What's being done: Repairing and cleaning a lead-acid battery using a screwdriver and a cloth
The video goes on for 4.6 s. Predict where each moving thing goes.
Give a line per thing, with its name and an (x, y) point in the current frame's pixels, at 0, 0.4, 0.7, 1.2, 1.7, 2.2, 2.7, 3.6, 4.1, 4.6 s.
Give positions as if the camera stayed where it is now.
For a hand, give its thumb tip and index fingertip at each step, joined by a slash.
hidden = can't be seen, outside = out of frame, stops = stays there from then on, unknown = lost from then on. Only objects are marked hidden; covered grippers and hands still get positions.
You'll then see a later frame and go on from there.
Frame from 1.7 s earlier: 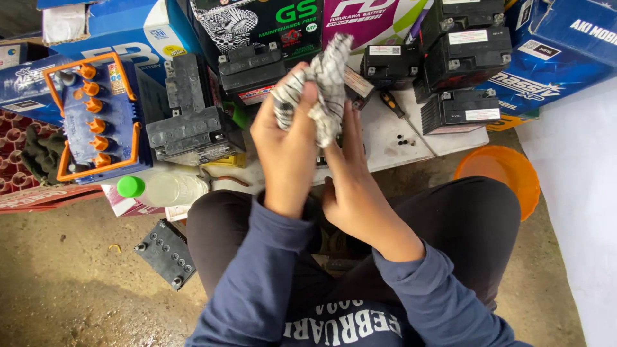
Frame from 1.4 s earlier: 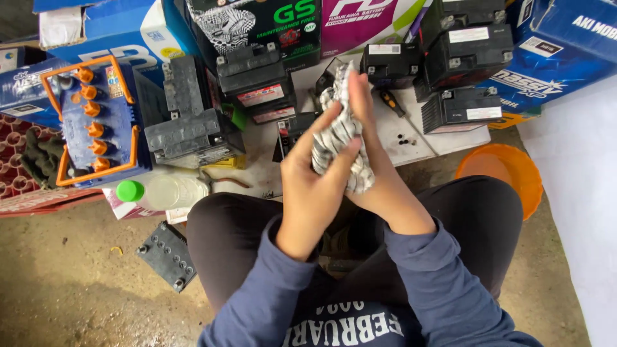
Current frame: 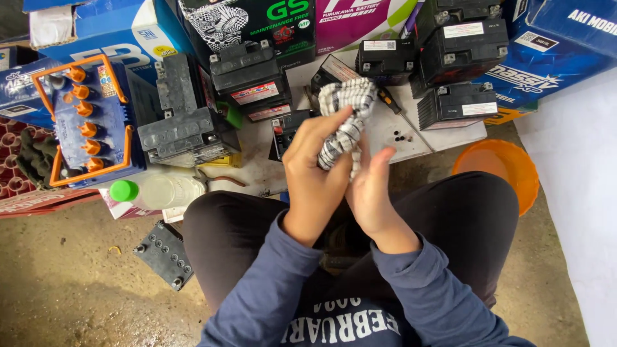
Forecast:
white checkered cloth: (345, 118) (315, 114) (336, 128) (318, 114) (328, 96) (332, 76) stops
left hand: (342, 133)/(339, 98) (292, 97)/(299, 75) (318, 124)/(329, 99) (292, 113)/(303, 85) (253, 109)/(326, 83) (186, 121)/(260, 111) (253, 124)/(256, 108) (259, 129)/(265, 115) (268, 135)/(265, 121) (270, 136)/(268, 122)
right hand: (391, 154)/(341, 112) (373, 148)/(382, 82) (320, 150)/(338, 98) (330, 172)/(358, 84) (339, 118)/(332, 66) (343, 103)/(359, 50) (397, 146)/(399, 135) (396, 141)/(400, 138) (398, 137)/(399, 135) (363, 134)/(363, 127)

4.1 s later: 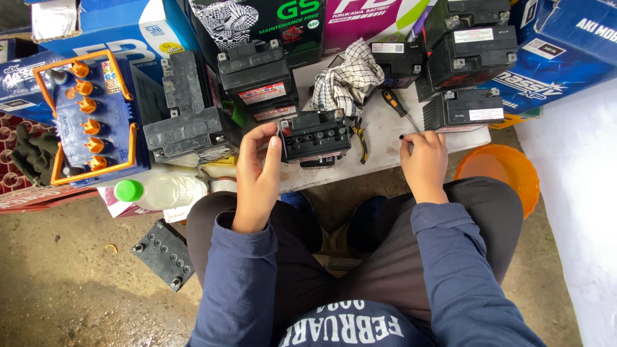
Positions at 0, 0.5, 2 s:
right hand: (404, 143)/(406, 141) (373, 141)/(374, 135) (320, 144)/(291, 124)

